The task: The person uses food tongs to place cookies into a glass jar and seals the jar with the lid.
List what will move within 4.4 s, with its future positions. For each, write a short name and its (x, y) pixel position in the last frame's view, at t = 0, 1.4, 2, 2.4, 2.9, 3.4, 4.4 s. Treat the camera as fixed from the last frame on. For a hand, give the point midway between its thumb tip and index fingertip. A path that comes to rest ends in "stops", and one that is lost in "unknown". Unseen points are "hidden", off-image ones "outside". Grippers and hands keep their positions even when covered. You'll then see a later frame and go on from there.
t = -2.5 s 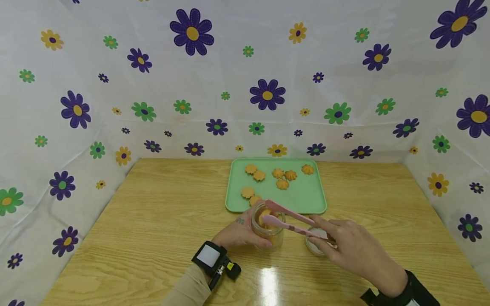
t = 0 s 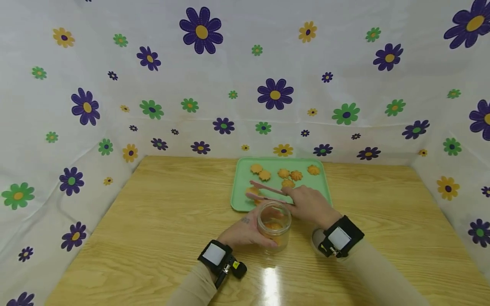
pink food tongs: (269, 194) (270, 191) (280, 193) (289, 190) (295, 194) (303, 195) (304, 219)
flower-shaped cookie: (253, 193) (253, 189) (261, 184) (267, 178) (272, 181) (277, 180) (273, 204)
right hand: (272, 196) (274, 199) (283, 201) (291, 199) (296, 203) (303, 206) (307, 226)

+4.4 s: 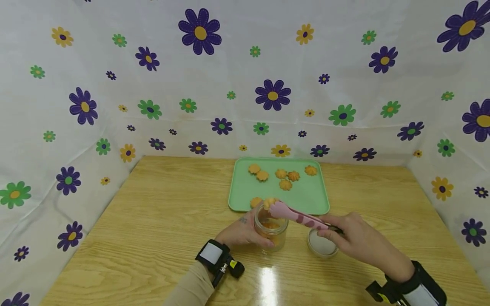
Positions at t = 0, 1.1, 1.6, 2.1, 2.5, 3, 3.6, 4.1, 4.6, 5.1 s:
pink food tongs: (301, 218) (300, 221) (300, 221) (299, 221) (298, 206) (283, 190) (277, 202) (277, 202) (281, 194) (278, 196)
flower-shaped cookie: (270, 204) (269, 208) (270, 224) hidden hidden hidden hidden hidden hidden hidden
flower-shaped cookie: (256, 202) (256, 202) (256, 202) (256, 202) (256, 202) (256, 202) (256, 202) (256, 202) (264, 193) (264, 191)
right hand: (303, 225) (304, 228) (304, 229) (302, 225) (300, 213) (285, 200) (277, 204) (276, 205) (281, 198) (279, 199)

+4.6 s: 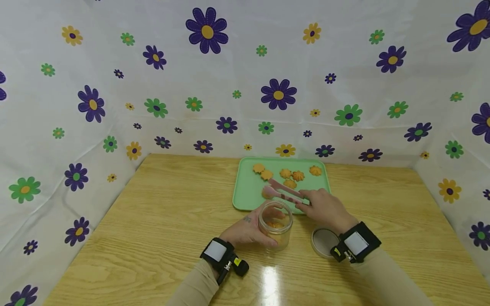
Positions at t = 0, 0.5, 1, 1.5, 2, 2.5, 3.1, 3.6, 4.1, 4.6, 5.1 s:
pink food tongs: (286, 194) (283, 196) (285, 195) (286, 193) (289, 187) (296, 189) (304, 194) (311, 201) (313, 209) (309, 219) (308, 221)
flower-shaped cookie: (268, 192) (268, 191) (269, 187) (268, 183) (270, 176) (275, 177) (282, 181) (284, 185) (283, 192) (278, 202) (276, 206)
right hand: (286, 197) (283, 198) (285, 197) (288, 199) (290, 196) (295, 196) (303, 201) (309, 208) (312, 216) (308, 224) (310, 229)

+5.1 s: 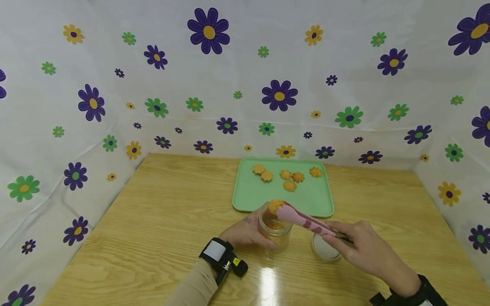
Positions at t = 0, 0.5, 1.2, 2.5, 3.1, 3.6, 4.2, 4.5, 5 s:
pink food tongs: (309, 223) (307, 223) (306, 216) (303, 191) (300, 190) (302, 189) (306, 192) (308, 194) (311, 196)
flower-shaped cookie: (276, 207) (276, 207) (276, 225) hidden hidden hidden hidden hidden hidden
right hand: (310, 230) (307, 228) (307, 221) (304, 197) (301, 197) (302, 199) (307, 199) (309, 201) (313, 203)

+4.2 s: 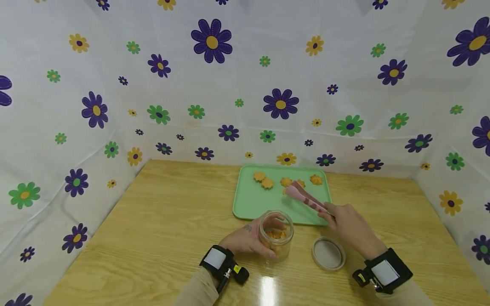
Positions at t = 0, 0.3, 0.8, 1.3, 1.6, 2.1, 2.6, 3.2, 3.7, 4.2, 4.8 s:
pink food tongs: (308, 199) (309, 202) (313, 204) (316, 208) (314, 212) (312, 222) (308, 231) (305, 232) (307, 232) (315, 213) (296, 190)
flower-shaped cookie: (288, 192) (285, 195) (287, 194) (286, 197) (284, 201) (279, 212) (275, 223) (272, 224) (276, 230) stops
right hand: (308, 207) (310, 208) (315, 210) (318, 216) (317, 220) (315, 229) (310, 235) (307, 235) (311, 235) (316, 219) (297, 196)

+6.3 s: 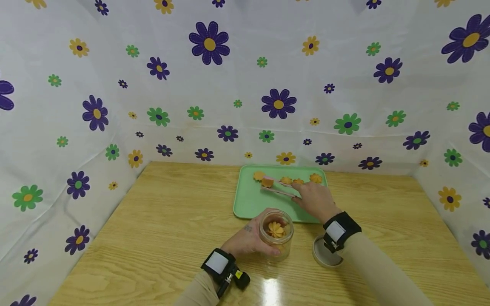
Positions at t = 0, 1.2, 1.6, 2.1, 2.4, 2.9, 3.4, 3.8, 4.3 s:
pink food tongs: (282, 189) (285, 188) (290, 192) (292, 197) (290, 197) (299, 198) (300, 203) (304, 211) (304, 223)
flower-shaped cookie: (267, 182) (272, 182) (275, 185) (276, 190) (273, 189) (277, 187) (275, 191) (276, 198) (276, 211)
right hand: (281, 190) (286, 198) (292, 202) (296, 208) (296, 207) (301, 207) (306, 214) (306, 221) (307, 230)

